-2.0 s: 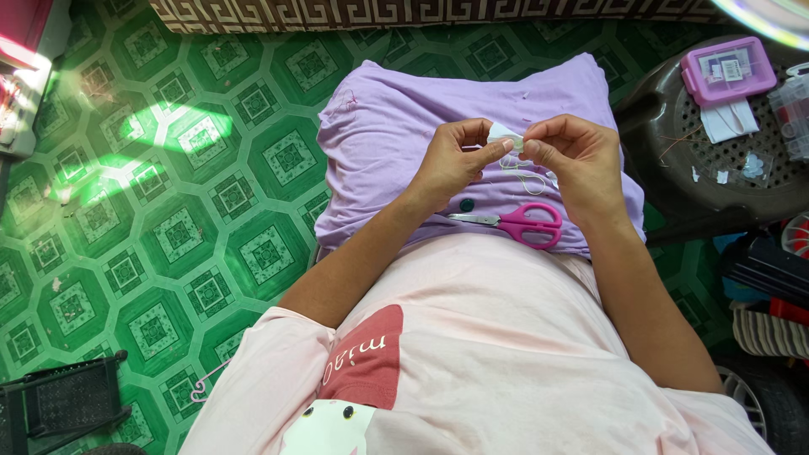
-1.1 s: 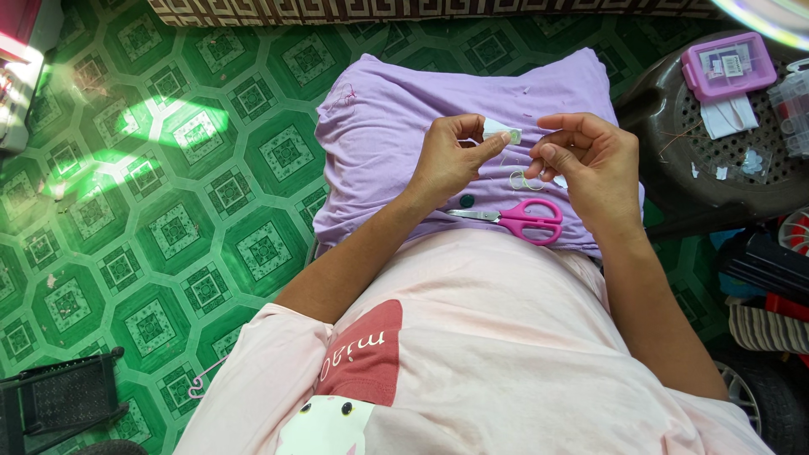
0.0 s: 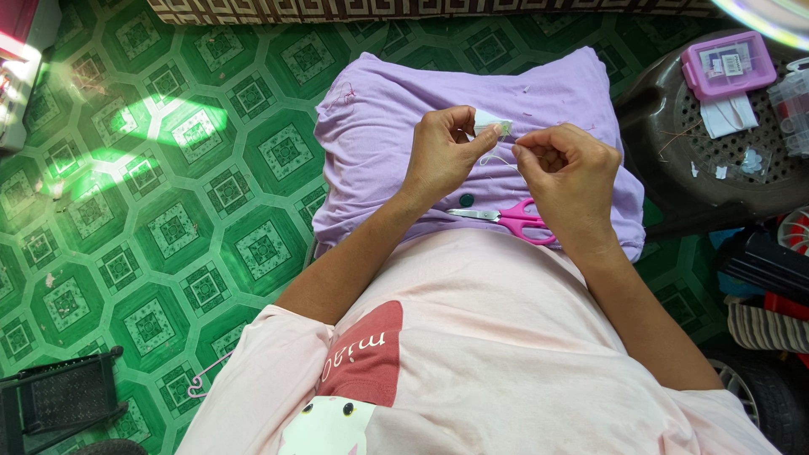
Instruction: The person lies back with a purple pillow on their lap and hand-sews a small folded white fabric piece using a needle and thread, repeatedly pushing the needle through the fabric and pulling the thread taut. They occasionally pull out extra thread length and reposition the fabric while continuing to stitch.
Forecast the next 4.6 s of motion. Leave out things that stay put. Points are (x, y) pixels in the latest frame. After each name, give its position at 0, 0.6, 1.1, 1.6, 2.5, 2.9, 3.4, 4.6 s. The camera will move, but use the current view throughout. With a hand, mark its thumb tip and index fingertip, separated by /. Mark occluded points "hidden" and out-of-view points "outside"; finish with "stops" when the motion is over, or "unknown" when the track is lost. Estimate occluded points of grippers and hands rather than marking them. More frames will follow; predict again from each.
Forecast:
small folded white fabric piece with button: (492, 123) (498, 128) (506, 132) (503, 131) (504, 131) (507, 132) (510, 131) (499, 133)
sewing needle with light green thread: (512, 143) (513, 142) (516, 139) (518, 135) (524, 131) (521, 131) (511, 148) (584, 111)
left hand: (502, 130)/(482, 146) (504, 136)/(482, 149) (513, 143)/(496, 146) (509, 144)/(486, 154) (500, 133)/(505, 138) (499, 137)/(504, 142) (499, 136)/(500, 146) (502, 136)/(499, 150)
right hand: (517, 146)/(519, 143) (519, 148)/(520, 146) (521, 144)/(519, 144) (514, 134)/(544, 116) (528, 126)/(531, 126) (524, 136)/(521, 124) (527, 132)/(517, 132) (616, 103)/(607, 107)

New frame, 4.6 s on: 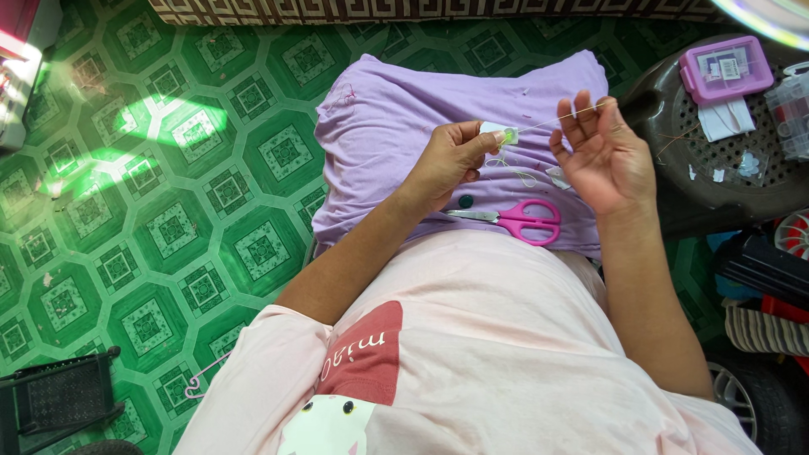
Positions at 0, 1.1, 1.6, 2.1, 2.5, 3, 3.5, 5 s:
small folded white fabric piece with button: (499, 133) (492, 128) (495, 131) (490, 128) (485, 124) (488, 125) (492, 128) (498, 142)
sewing needle with light green thread: (583, 111) (559, 136) (510, 143) (568, 137) (621, 134) (628, 147) (509, 144) (516, 144)
left hand: (502, 136)/(499, 150) (493, 131)/(497, 138) (497, 132)/(502, 139) (491, 130)/(496, 138) (486, 128)/(490, 135) (487, 129)/(492, 137) (492, 130)/(495, 139) (503, 145)/(492, 160)
right hand: (614, 104)/(606, 108) (568, 137)/(577, 133) (511, 149)/(515, 142) (577, 136)/(584, 129) (631, 135)/(636, 125) (640, 136)/(645, 134) (511, 151)/(515, 145) (515, 141)/(523, 137)

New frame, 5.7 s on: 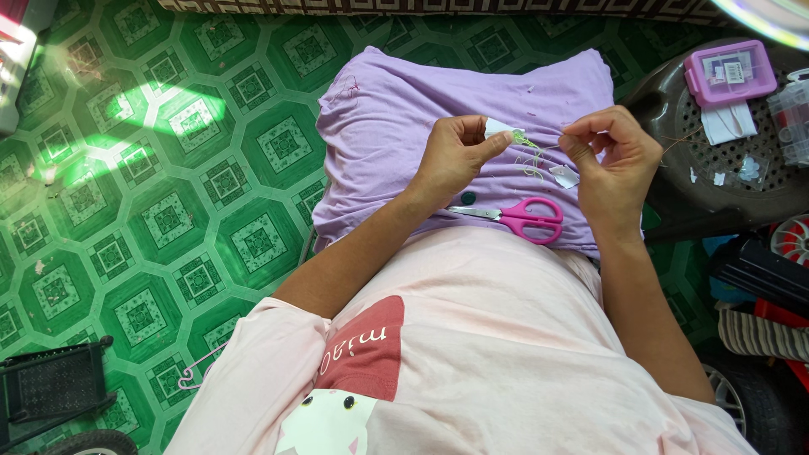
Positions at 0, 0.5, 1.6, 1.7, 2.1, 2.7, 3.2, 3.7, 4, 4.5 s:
small folded white fabric piece with button: (504, 131) (506, 126) (507, 129) (506, 129) (502, 128) (490, 116) stops
sewing needle with light green thread: (554, 145) (538, 141) (530, 145) (527, 150) (519, 164) (578, 140) (527, 150) (518, 155) (541, 143) (626, 123)
left hand: (511, 134)/(510, 140) (515, 135)/(489, 150) (513, 139)/(489, 152) (514, 138)/(490, 150) (510, 136)/(484, 152) (496, 119)/(496, 128) (498, 127)/(496, 139) (499, 127)/(503, 135) (497, 126)/(497, 139) (488, 122)/(489, 136)
right hand: (554, 135)/(566, 132) (542, 142)/(548, 141) (535, 141)/(540, 139) (532, 144)/(537, 144) (522, 172)/(524, 161) (590, 139)/(592, 131) (546, 142)/(539, 142) (532, 152)/(529, 153) (555, 140)/(550, 141) (646, 114)/(640, 117)

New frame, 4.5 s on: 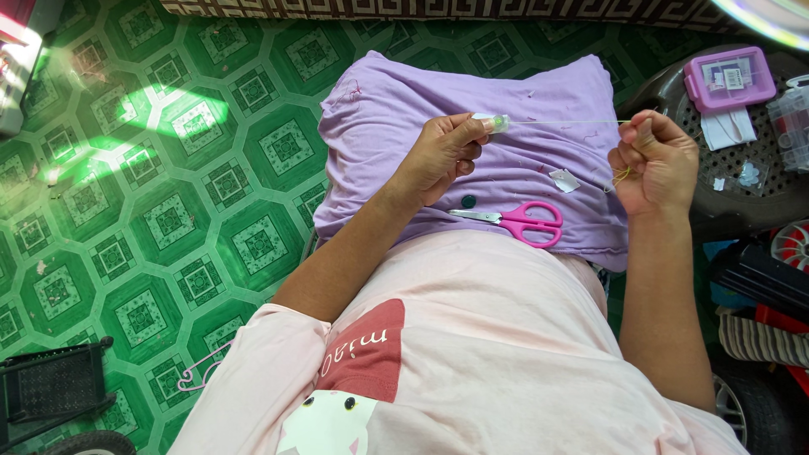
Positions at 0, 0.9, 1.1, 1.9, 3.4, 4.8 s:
small folded white fabric piece with button: (490, 123) (485, 115) (489, 118) (461, 100) (531, 149) (499, 123)
sewing needle with light green thread: (622, 124) (627, 139) (626, 140) (655, 134) (614, 95) (550, 135)
left hand: (485, 124)/(487, 137) (479, 114)/(484, 125) (490, 122)/(493, 134) (453, 100)/(457, 112) (527, 159)/(543, 152) (498, 129)/(501, 131)
right hand: (641, 115)/(636, 118) (634, 132)/(640, 131) (630, 135)/(631, 130) (693, 116)/(693, 116) (621, 100)/(612, 104) (551, 139)/(558, 135)

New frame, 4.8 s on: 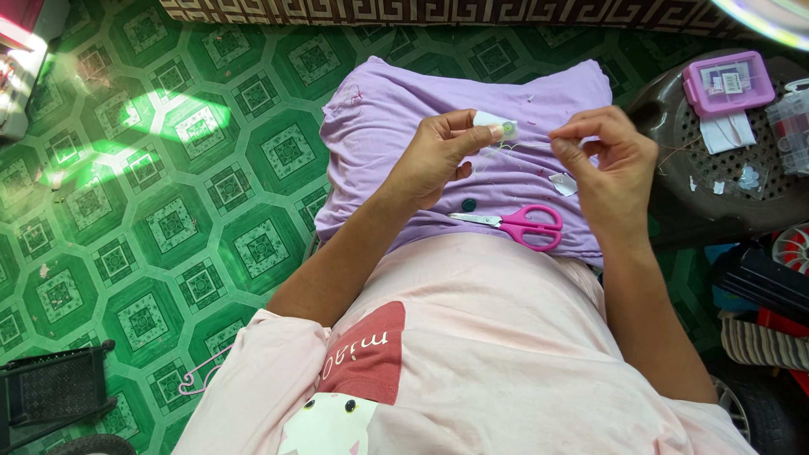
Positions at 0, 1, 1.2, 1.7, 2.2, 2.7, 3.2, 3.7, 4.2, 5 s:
small folded white fabric piece with button: (497, 126) (510, 143) (509, 145) (511, 147) (514, 148) (520, 152) stops
sewing needle with light green thread: (547, 138) (532, 147) stops
left hand: (496, 132)/(499, 134) (513, 146)/(508, 159) (512, 149)/(510, 158) (511, 150)/(511, 159) (511, 150)/(515, 161) (513, 151)/(516, 164) (513, 150)/(514, 164) (514, 153)/(519, 162) (512, 151)/(511, 165) (514, 151)/(513, 169)
right hand: (548, 141)/(555, 138) (527, 153)/(533, 143) (526, 154)/(531, 144) (529, 149)/(531, 142) (528, 149)/(533, 145) (529, 149)/(534, 147) (528, 152)/(532, 147) (526, 148)/(529, 145) (524, 154)/(530, 146) (527, 155)/(534, 149)

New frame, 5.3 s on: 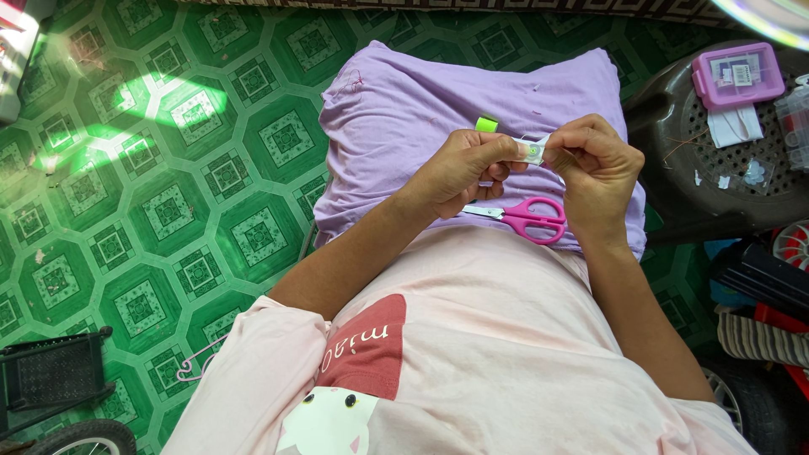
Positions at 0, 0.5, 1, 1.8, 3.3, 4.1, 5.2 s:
small folded white fabric piece with button: (532, 150) (530, 148) (531, 149) (538, 149) (521, 149) (486, 116) (450, 91)
sewing needle with light green thread: (546, 150) (544, 149) (544, 149) (552, 147) (546, 155) (549, 144) (671, 124)
left hand: (523, 147)/(519, 165) (521, 146)/(520, 162) (521, 148)/(519, 163) (526, 155)/(522, 172) (527, 156)/(523, 162) (496, 122)/(491, 125) (459, 96)/(456, 94)
right hand: (540, 147)/(547, 143) (539, 148)/(544, 144) (538, 148)/(544, 144) (541, 149)/(546, 146) (568, 144)/(570, 146) (558, 147)/(566, 143) (688, 126)/(687, 132)

